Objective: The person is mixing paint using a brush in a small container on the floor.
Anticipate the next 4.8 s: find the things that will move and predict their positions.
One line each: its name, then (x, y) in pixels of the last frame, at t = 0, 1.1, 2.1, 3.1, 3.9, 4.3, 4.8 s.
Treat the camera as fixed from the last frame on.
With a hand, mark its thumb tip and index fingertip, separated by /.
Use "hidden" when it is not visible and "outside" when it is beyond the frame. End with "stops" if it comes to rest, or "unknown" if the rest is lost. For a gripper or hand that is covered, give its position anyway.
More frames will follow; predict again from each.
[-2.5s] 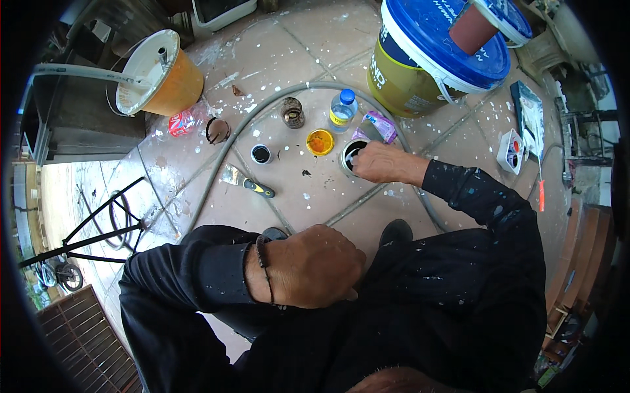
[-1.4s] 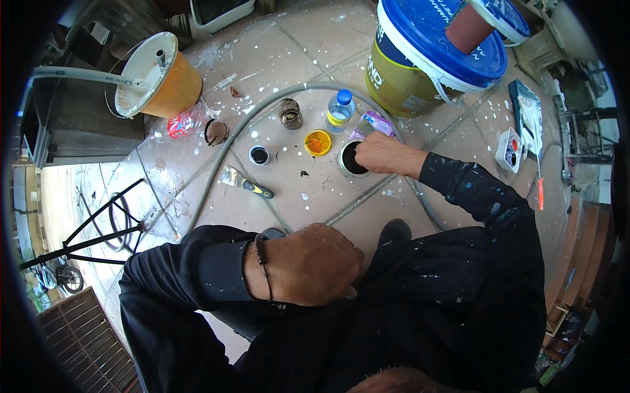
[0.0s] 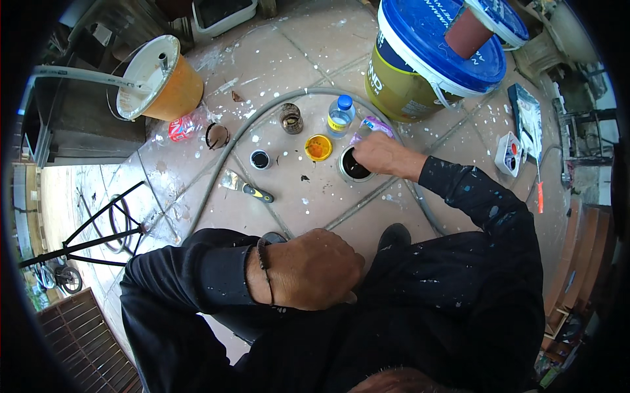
right hand: (361, 153)/(360, 152) (356, 151)/(355, 150) (369, 165)/(371, 165) (366, 164)/(367, 164) (364, 162)/(359, 158) (356, 156)/(356, 156) (365, 163)/(364, 163)

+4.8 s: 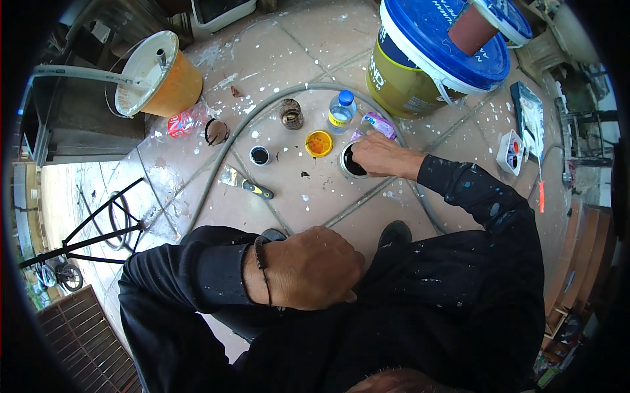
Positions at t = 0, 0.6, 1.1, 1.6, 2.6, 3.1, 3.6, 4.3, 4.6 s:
thin wooden-handled mixing brush: hidden (359, 166) (354, 162) (349, 158) (356, 165) (359, 169) (353, 164) hidden hidden

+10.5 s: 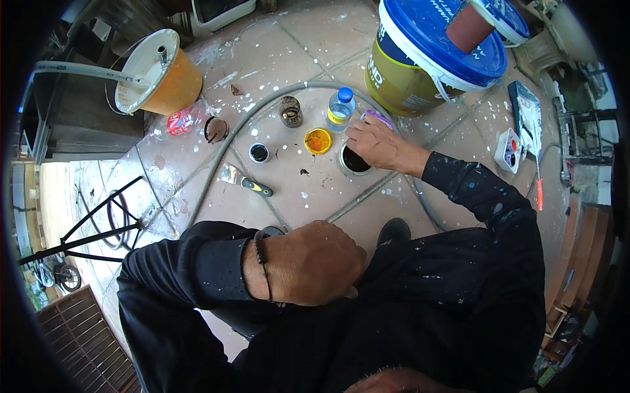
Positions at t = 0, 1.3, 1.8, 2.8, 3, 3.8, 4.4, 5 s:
right hand: (361, 152)/(360, 150) (369, 163)/(369, 162) (364, 160)/(365, 160) (372, 163)/(371, 162) (366, 148)/(363, 145) (364, 150)/(360, 146) (358, 156)/(359, 153) (372, 162)/(372, 161)

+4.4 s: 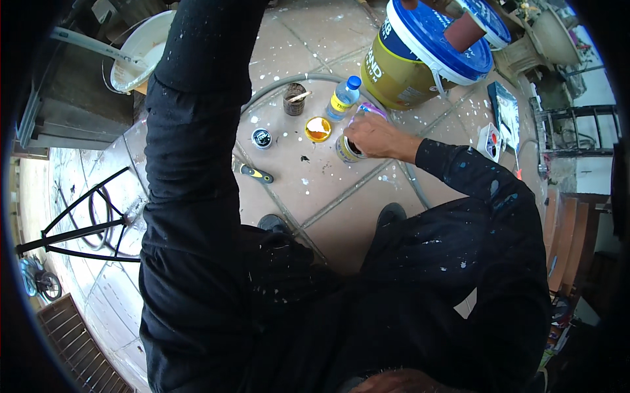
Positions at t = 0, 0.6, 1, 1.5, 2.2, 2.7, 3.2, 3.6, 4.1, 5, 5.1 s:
thin wooden-handled mixing brush: hidden hidden (374, 128) (371, 126) (357, 145) (359, 149) (361, 148) (363, 147) hidden hidden hidden
left hand: (460, 9)/outside (461, 19)/outside (457, 21)/outside (460, 27)/(426, 1) (468, 39)/(433, 9) (465, 41)/(424, 12) (463, 43)/(432, 12) (399, 125)/(384, 110) (322, 190)/(310, 175) (321, 180)/(309, 167) (321, 181)/(309, 168)
right hand: (358, 143)/(358, 141) (370, 149)/(369, 149) (384, 125)/(383, 122) (386, 119)/(383, 113) (365, 144)/(364, 141) (367, 145)/(367, 144) (360, 137)/(357, 136) (370, 140)/(366, 138) (363, 138)/(358, 135) stops

